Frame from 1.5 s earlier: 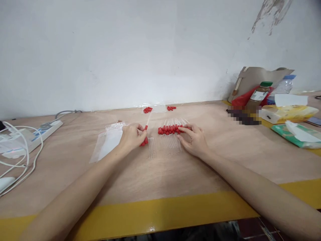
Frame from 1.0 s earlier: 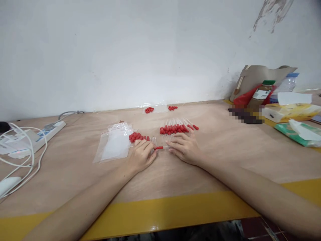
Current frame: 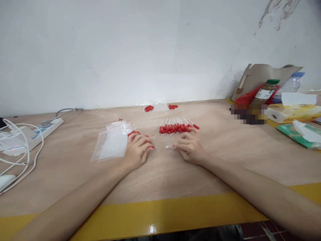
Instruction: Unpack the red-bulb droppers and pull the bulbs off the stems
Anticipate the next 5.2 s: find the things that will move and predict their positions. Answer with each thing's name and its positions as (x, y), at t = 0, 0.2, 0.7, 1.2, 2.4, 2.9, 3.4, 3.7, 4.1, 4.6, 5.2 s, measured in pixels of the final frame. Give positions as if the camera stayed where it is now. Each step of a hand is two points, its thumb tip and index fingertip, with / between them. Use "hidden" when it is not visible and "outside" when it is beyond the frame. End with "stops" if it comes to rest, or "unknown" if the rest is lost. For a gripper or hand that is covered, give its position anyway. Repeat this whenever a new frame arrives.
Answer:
red rubber dropper bulb: (151, 148) (149, 142) (137, 130) (132, 135) hidden hidden hidden hidden hidden hidden hidden
clear glass dropper stem: (171, 147) (172, 143) (164, 138) (158, 146) hidden hidden hidden hidden hidden hidden hidden
red rubber dropper bulb: hidden hidden hidden hidden (152, 138) (160, 145) (161, 147) (162, 149) (154, 139) (139, 129) (137, 137)
clear glass dropper stem: hidden hidden hidden hidden (164, 135) (171, 144) (170, 147) (170, 149) (176, 139) (163, 139) (160, 146)
left hand: (151, 147)/(152, 149) (146, 143)/(150, 140) (136, 132)/(135, 127) (138, 133)/(138, 132) (151, 141)/(149, 140) (157, 147)/(156, 146) (160, 147)/(159, 148) (159, 148)/(159, 150) (152, 141)/(156, 138) (138, 131)/(136, 126) (144, 135)/(144, 134)
right hand: (177, 145)/(175, 147) (178, 144)/(176, 144) (166, 138)/(164, 139) (151, 157)/(160, 149) (175, 142)/(174, 127) (170, 145)/(168, 144) (169, 147)/(170, 148) (172, 148)/(173, 150) (178, 139)/(177, 139) (164, 140)/(163, 142) (154, 145)/(161, 140)

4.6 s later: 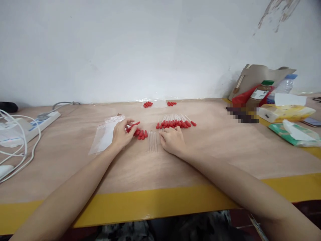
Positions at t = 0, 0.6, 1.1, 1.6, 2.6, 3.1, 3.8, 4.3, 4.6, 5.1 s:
red rubber dropper bulb: (137, 124) (135, 132) hidden hidden hidden hidden hidden hidden hidden hidden
clear glass dropper stem: (160, 135) (157, 141) hidden hidden hidden hidden hidden hidden hidden hidden
red rubber dropper bulb: hidden hidden hidden (152, 119) (158, 142) (152, 138) (123, 125) (120, 127) hidden hidden
clear glass dropper stem: hidden hidden hidden (156, 112) (165, 142) (169, 139) (159, 135) (159, 141) hidden hidden
left hand: (136, 126)/(134, 122) (142, 130)/(142, 129) (160, 125)/(155, 127) (153, 119)/(151, 122) (157, 143)/(157, 145) (151, 139)/(153, 141) (128, 125)/(127, 124) (127, 121)/(128, 121) (154, 127)/(152, 128) (161, 122)/(159, 125)
right hand: (162, 136)/(161, 137) (151, 140)/(158, 135) (180, 128)/(180, 132) (178, 128)/(177, 125) (168, 141)/(168, 143) (175, 138)/(173, 140) (159, 138)/(159, 140) (148, 148)/(155, 139) (174, 124)/(174, 127) (182, 129)/(180, 131)

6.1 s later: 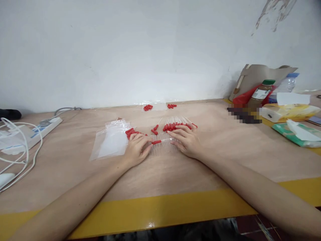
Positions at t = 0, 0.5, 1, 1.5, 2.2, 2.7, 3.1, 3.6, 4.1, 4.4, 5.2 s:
red rubber dropper bulb: (156, 142) (159, 146) (145, 136) (131, 125) (124, 127) hidden hidden hidden hidden hidden hidden
clear glass dropper stem: (168, 140) (167, 146) (177, 135) (176, 136) (176, 142) hidden hidden hidden hidden hidden hidden
red rubber dropper bulb: (156, 127) (156, 127) (156, 127) (156, 127) (156, 127) (158, 126) (152, 128) (157, 144) (159, 149) (142, 142) (124, 130)
clear glass dropper stem: hidden hidden hidden hidden hidden (161, 119) (161, 123) (167, 144) (167, 150) (176, 138) (176, 140)
left hand: (151, 144)/(153, 142) (160, 147)/(160, 146) (141, 137)/(144, 137) (131, 127)/(129, 125) (132, 125)/(131, 126) (159, 128)/(154, 129) (151, 130)/(148, 131) (157, 146)/(157, 142) (155, 149)/(156, 150) (144, 144)/(145, 144) (129, 129)/(129, 130)
right hand: (172, 140)/(168, 133) (169, 146)/(168, 146) (183, 136)/(181, 137) (178, 136)/(176, 137) (176, 136)/(178, 139) (182, 131)/(185, 139) (179, 135)/(180, 122) (169, 146)/(166, 144) (170, 149)/(170, 151) (180, 141)/(179, 144) (177, 140)/(177, 139)

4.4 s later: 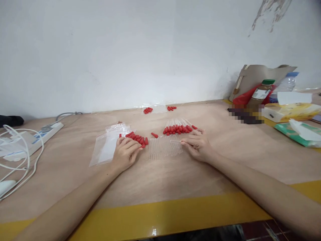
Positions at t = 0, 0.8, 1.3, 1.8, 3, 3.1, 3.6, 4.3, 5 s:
red rubber dropper bulb: (142, 147) (124, 135) hidden hidden hidden hidden hidden hidden hidden
red rubber dropper bulb: hidden hidden hidden (164, 125) (161, 148) (161, 149) (155, 149) (132, 129) hidden
clear glass dropper stem: hidden hidden hidden (169, 120) (169, 147) (169, 148) (180, 147) (184, 139) hidden
left hand: (144, 148)/(146, 148) (130, 133)/(129, 133) (151, 132)/(150, 133) (163, 127)/(161, 128) (162, 150)/(163, 149) (162, 150)/(162, 149) (156, 150)/(158, 151) (131, 132)/(127, 127) (162, 130)/(157, 132)
right hand: (181, 144)/(179, 147) (178, 143)/(177, 141) (178, 138)/(180, 140) (184, 135)/(183, 137) (171, 147)/(171, 148) (171, 148)/(171, 149) (179, 145)/(179, 148) (188, 140)/(184, 139) (187, 134)/(184, 133)

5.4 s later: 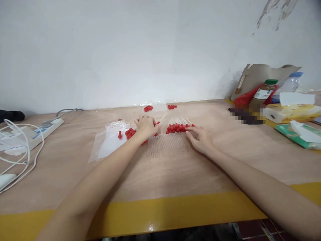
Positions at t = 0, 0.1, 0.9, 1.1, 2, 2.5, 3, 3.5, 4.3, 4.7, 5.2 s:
red rubber dropper bulb: (157, 123) (155, 127) (159, 147) (161, 150) (128, 123) (128, 132) hidden hidden hidden hidden hidden
clear glass dropper stem: (164, 117) (166, 119) (169, 146) (169, 149) (186, 135) (182, 141) hidden hidden hidden hidden hidden
red rubber dropper bulb: hidden hidden hidden hidden hidden hidden hidden (169, 127) (162, 141) (162, 145) (162, 149)
clear glass dropper stem: hidden hidden hidden hidden hidden hidden hidden hidden (172, 141) (170, 146) (170, 148)
left hand: (159, 125)/(155, 127) (156, 130)/(153, 131) (162, 148)/(162, 147) (160, 150)/(162, 151) (128, 127)/(126, 119) (137, 129)/(135, 131) (137, 124)/(137, 125) (174, 128)/(171, 127) (157, 143)/(160, 140) (163, 147)/(164, 147) (162, 149)/(160, 152)
right hand: (187, 132)/(184, 130) (185, 134)/(183, 130) (171, 148)/(169, 148) (172, 149)/(171, 151) (191, 137)/(187, 135) (183, 140)/(182, 140) (185, 134)/(184, 137) (190, 130)/(189, 134) (174, 143)/(170, 139) (172, 145)/(170, 145) (174, 147)/(173, 149)

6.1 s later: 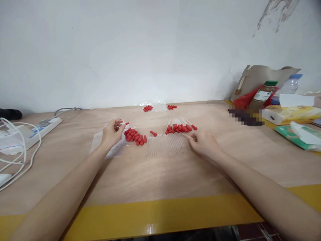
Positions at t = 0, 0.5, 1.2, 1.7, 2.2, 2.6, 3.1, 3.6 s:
red rubber dropper bulb: hidden hidden (168, 128) (152, 128) (158, 143) (161, 148) (162, 152) (124, 122)
clear glass dropper stem: hidden hidden hidden (162, 122) (170, 142) (169, 148) (170, 152) (186, 136)
left hand: (125, 125)/(124, 122) (128, 125)/(128, 125) (171, 127)/(167, 128) (151, 132)/(150, 128) (155, 146)/(156, 143) (161, 150)/(162, 148) (160, 152)/(160, 156) (121, 125)/(126, 122)
right hand: (190, 137)/(192, 144) (187, 139)/(188, 145) (190, 135)/(188, 138) (186, 133)/(188, 123) (172, 145)/(169, 140) (171, 148)/(170, 149) (173, 151)/(173, 154) (187, 135)/(191, 143)

